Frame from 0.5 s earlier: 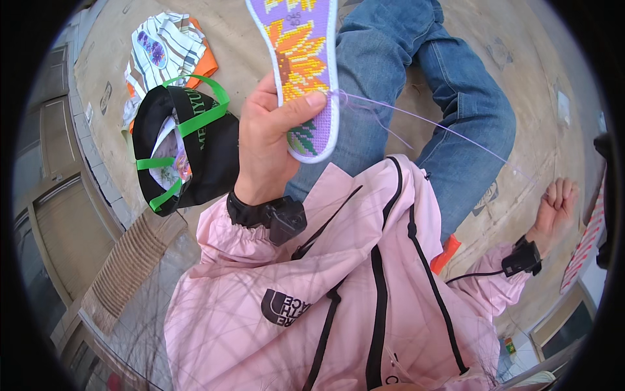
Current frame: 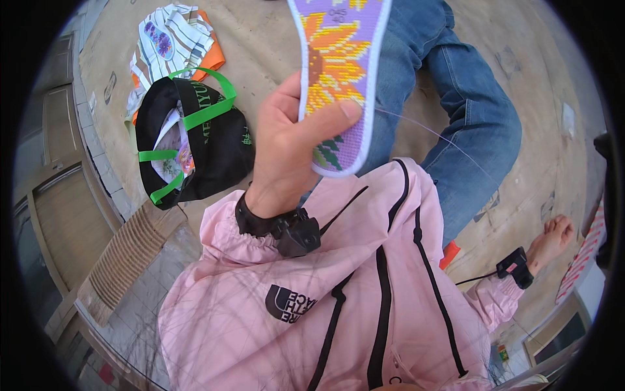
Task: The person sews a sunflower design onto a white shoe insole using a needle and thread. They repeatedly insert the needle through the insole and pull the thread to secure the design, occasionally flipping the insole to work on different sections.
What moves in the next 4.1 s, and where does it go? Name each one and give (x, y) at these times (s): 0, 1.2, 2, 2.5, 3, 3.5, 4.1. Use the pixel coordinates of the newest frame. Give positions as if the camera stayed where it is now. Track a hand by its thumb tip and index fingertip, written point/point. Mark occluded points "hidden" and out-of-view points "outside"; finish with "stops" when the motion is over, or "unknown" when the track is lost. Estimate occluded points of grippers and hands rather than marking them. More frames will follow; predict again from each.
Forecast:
sunflower embroidered insole: (338, 54) (436, 119) (442, 122) (439, 121) (427, 108) (346, 58) (306, 48)
needle with purple thread: (459, 150) hidden hidden hidden hidden (461, 169) (464, 134)
left hand: (348, 105)/(345, 75) (425, 181)/(430, 157) (428, 188)/(438, 157) (427, 186)/(438, 156) (426, 171)/(428, 140) (363, 102)/(357, 83) (347, 91)/(334, 73)
right hand: (564, 218)/(561, 221) (433, 181)/(437, 178) (433, 182)/(437, 181) (433, 182)/(436, 182) (436, 171)/(455, 156) (544, 227)/(543, 220) (559, 208)/(563, 198)

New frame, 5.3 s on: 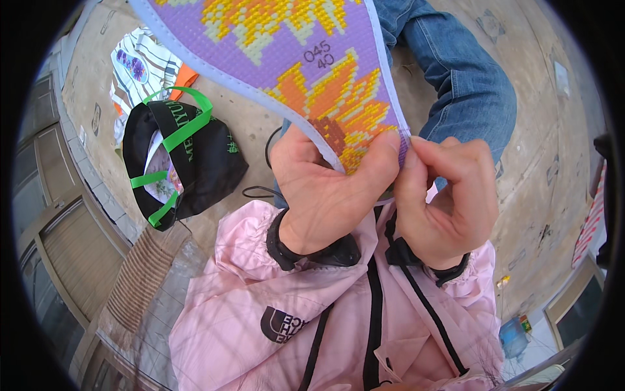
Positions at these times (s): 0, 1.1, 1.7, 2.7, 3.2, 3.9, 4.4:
sunflower embroidered insole: (317, 73) (485, 120) (390, 64) (400, 86) (408, 93) (413, 98) (416, 102)
needle with purple thread: (409, 138) hidden (423, 164) hidden hidden hidden hidden
left hand: (393, 138)/(377, 111) (389, 128)/(390, 115) (397, 149)/(395, 110) (411, 162)/(412, 131) (411, 163)/(414, 138) (403, 169)/(416, 137) (409, 173)/(418, 141)
right hand: (412, 152)/(420, 141) (411, 140)/(413, 121) (463, 95)/(449, 109) (422, 152)/(424, 147) (417, 163)/(422, 162) stops

